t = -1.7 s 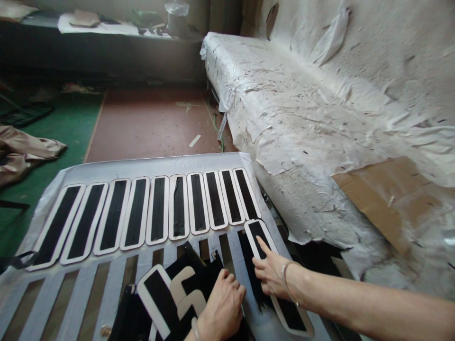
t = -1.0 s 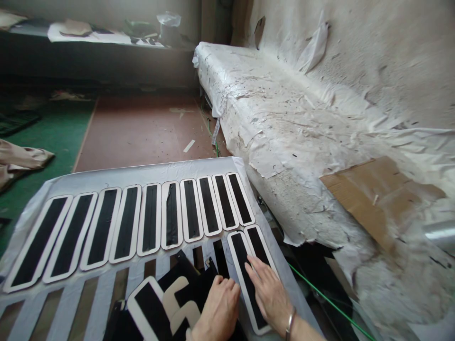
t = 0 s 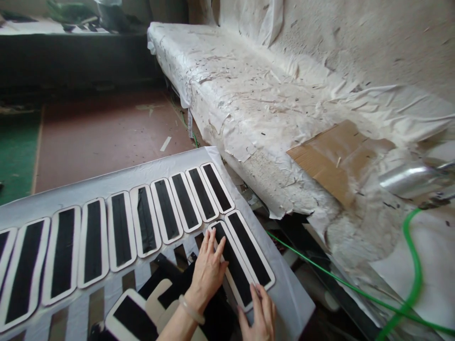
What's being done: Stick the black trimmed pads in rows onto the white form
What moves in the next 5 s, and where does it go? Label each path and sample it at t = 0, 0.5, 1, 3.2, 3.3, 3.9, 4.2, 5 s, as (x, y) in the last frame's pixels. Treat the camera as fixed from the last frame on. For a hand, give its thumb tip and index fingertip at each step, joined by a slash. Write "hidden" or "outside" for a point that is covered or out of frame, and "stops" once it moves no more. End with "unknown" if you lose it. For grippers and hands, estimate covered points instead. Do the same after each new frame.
black pad with white trim: (183, 311) (183, 311) (194, 329) hidden hidden (243, 272) (225, 272) (207, 278)
black pad with white trim: (160, 298) (160, 298) (160, 298) (160, 298) (186, 337) outside outside outside
black pad with white trim: (136, 321) (136, 321) (136, 321) (136, 321) (136, 321) outside outside outside
left hand: (220, 261)/(225, 238) (222, 260)/(226, 236) (169, 290)/(173, 269) (209, 313)/(216, 289) (183, 293)/(181, 271) (156, 326)/(156, 320) outside outside/(110, 323)
right hand: (243, 303)/(252, 286) (240, 302)/(249, 284) outside/(211, 320) unknown

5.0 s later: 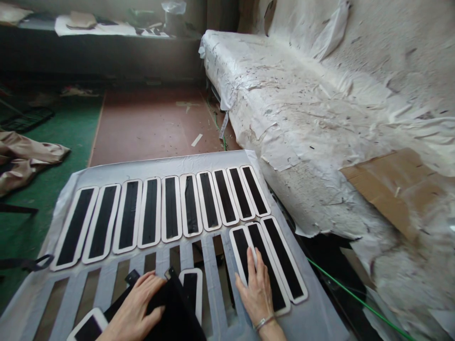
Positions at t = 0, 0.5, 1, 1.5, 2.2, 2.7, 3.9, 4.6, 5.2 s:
black pad with white trim: (248, 270) (249, 267) (249, 268) (251, 268) (257, 272) (253, 270) (237, 271) stops
black pad with white trim: (156, 324) (157, 326) (148, 311) (148, 311) (148, 311) (148, 311) outside (244, 299) (234, 290)
left hand: (160, 305)/(167, 282) (165, 300)/(168, 280) (222, 273)/(227, 256) (234, 258)/(243, 244) (238, 269)/(245, 244) (240, 283)/(246, 245) (163, 303)/(153, 312) (225, 316)/(228, 293) (230, 326)/(231, 294)
right hand: (242, 272)/(251, 249) (240, 271)/(249, 252) (240, 270)/(249, 251) (241, 269)/(247, 251) (257, 309)/(266, 293) (252, 309)/(257, 284) outside (244, 306)/(241, 298) (233, 290)/(227, 290)

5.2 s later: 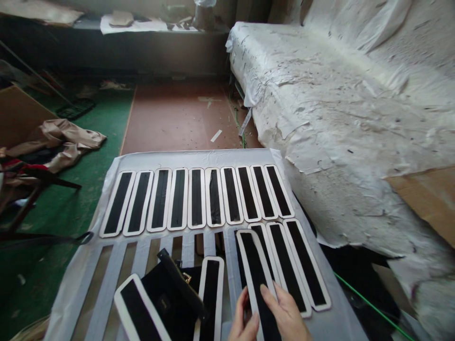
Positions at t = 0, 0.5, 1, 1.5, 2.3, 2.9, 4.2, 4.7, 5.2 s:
black pad with white trim: (259, 284) (253, 282) (249, 278) (248, 274) (246, 276) (247, 275) (243, 273) stops
black pad with white trim: (210, 298) (210, 298) (210, 298) (210, 298) (210, 298) (210, 298) (210, 315) (204, 314) (233, 318)
black pad with white trim: (141, 313) (141, 313) (141, 313) (141, 313) (141, 313) (141, 313) (141, 313) outside outside
left hand: (258, 315)/(254, 287) (252, 311)/(248, 297) (246, 302)/(242, 303) (245, 299)/(243, 300) (250, 261)/(254, 239) (251, 261)/(255, 238) (208, 267)/(218, 245) (170, 301)/(168, 305) (152, 315)/(174, 299)
right hand: (262, 283)/(253, 282) (254, 273)/(248, 271) (249, 266)/(256, 259) (254, 297)/(260, 276) (241, 299)/(246, 279) (251, 326)/(249, 304) outside/(228, 311) outside/(223, 307) outside/(248, 310)

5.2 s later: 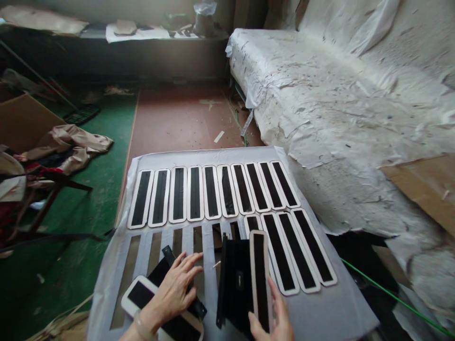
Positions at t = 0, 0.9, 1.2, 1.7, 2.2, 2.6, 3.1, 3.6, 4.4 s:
black pad with white trim: (259, 281) (257, 258) (249, 259) (240, 255) stops
black pad with white trim: (161, 311) (159, 298) stops
left hand: (187, 288)/(203, 275) (188, 283)/(204, 271) (190, 283)/(204, 271) (196, 272)/(209, 260) (235, 257)/(243, 238) (237, 255)/(244, 237) (237, 257)/(245, 237) (237, 258)/(244, 237) (240, 268)/(247, 239)
right hand: (258, 308)/(269, 280) (254, 277)/(271, 261) (248, 281)/(261, 261) (240, 274)/(248, 252) (234, 270)/(247, 254) (235, 272)/(245, 256) (253, 295)/(255, 277) (247, 297)/(253, 278) (252, 301)/(249, 281)

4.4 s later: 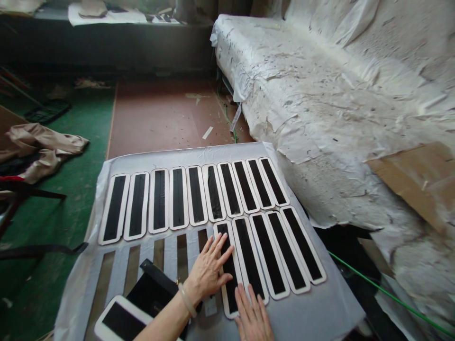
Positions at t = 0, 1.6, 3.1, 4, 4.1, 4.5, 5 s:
black pad with white trim: (228, 268) (222, 275) (175, 277) stops
black pad with white trim: (129, 324) (129, 324) (220, 340) (202, 288) (203, 287) (206, 285) (204, 277)
left hand: (228, 278)/(235, 246) (217, 291)/(217, 259) unknown
right hand: (242, 313)/(237, 292) (216, 254)/(218, 238) outside (207, 282)/(183, 278) (202, 279)/(184, 279) (216, 277)/(207, 260) (195, 289)/(208, 267)

